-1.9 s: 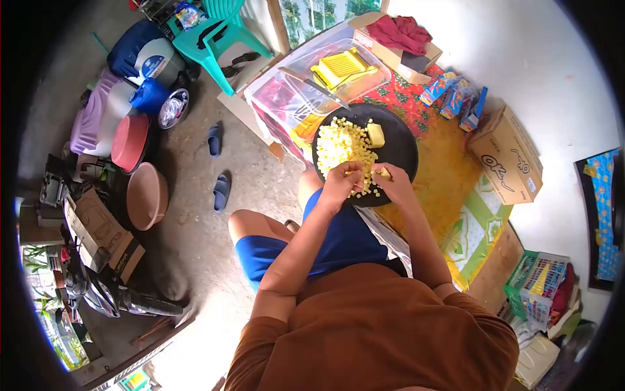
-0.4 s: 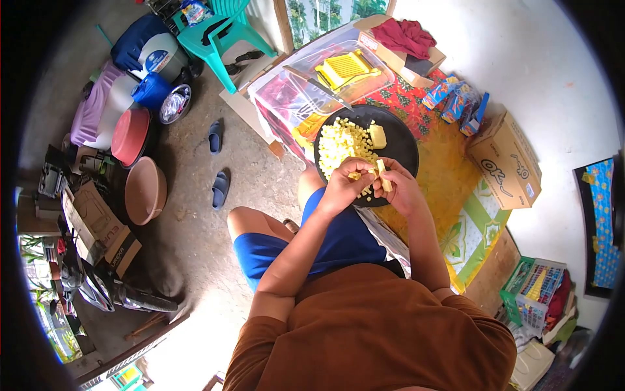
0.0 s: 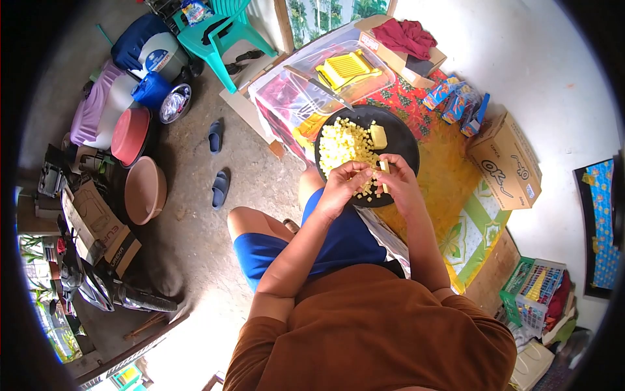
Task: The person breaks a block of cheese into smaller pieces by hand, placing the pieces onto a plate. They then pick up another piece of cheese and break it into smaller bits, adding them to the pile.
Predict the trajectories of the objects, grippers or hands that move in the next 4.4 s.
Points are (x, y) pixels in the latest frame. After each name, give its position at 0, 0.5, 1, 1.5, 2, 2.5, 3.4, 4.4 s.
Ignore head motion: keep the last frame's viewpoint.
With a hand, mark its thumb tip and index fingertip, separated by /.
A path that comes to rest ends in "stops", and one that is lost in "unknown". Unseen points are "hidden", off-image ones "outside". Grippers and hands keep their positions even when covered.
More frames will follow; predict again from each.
right hand: (379, 173)/(380, 158) (380, 169)/(380, 159) (377, 175)/(378, 162) (378, 175)/(379, 167) (383, 170)/(380, 162) (385, 170)/(384, 152) (377, 177)/(377, 171) (378, 180)/(380, 176)

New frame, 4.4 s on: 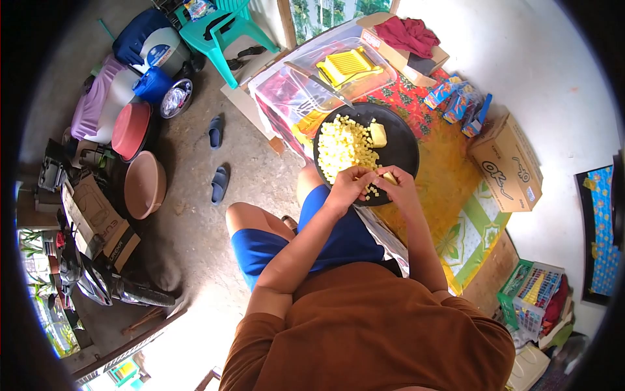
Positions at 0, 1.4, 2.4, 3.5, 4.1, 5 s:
pale yellow cheese block: (389, 178) (388, 179) (369, 181) (381, 171) (392, 169) (380, 174)
left hand: (374, 173)/(374, 177) (362, 177)/(363, 176) (365, 172)/(370, 175) (364, 171)/(366, 172) (367, 180)/(367, 176) (372, 177)/(373, 180)
right hand: (376, 179)/(378, 174) (386, 172)/(383, 163) (374, 176)/(372, 168) (376, 175)/(376, 163) (387, 171)/(389, 162) (378, 178)/(378, 168)

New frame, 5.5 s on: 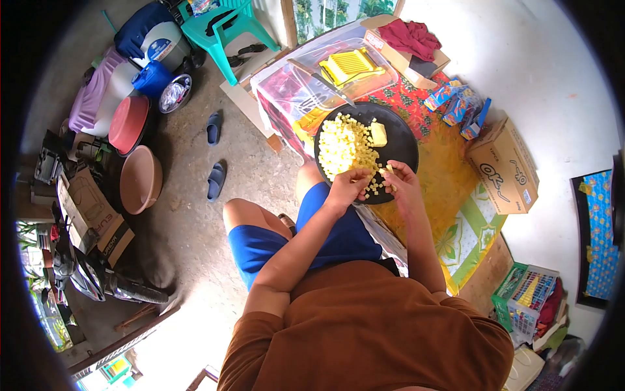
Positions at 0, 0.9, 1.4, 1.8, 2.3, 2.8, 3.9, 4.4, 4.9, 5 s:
pale yellow cheese block: (389, 170) (381, 175) (383, 177) (383, 173) (376, 178) (376, 180) (382, 179) (376, 177) stops
right hand: (386, 173)/(389, 164) (380, 179)/(382, 169) (382, 179)/(382, 173) (383, 176)/(381, 170) (376, 182)/(376, 177) (382, 182)/(380, 175) stops

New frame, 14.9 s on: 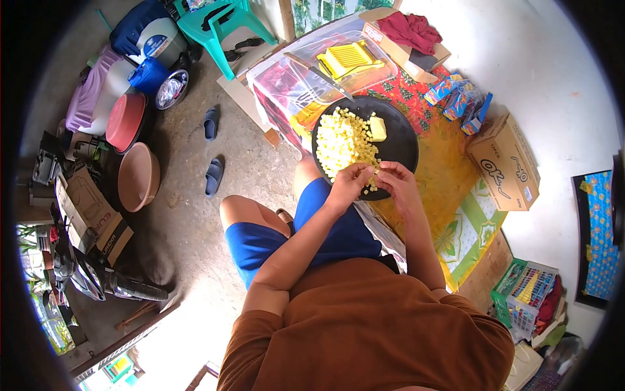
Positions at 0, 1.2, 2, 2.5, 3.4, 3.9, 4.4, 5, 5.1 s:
pale yellow cheese block: (378, 129) (378, 129) (378, 129) (378, 129) (386, 125) (378, 150) stops
left hand: (371, 168)/(371, 169) (355, 168)/(358, 168) (352, 167)/(355, 169) (349, 168)/(353, 170) (352, 172)/(355, 173) (374, 143)/(373, 134) (368, 144)/(381, 145) stops
right hand: (382, 172)/(382, 165) (384, 170)/(385, 162) (380, 169)/(381, 160) (381, 170)/(382, 163) (393, 125)/(388, 121) (383, 155)/(384, 132) stops

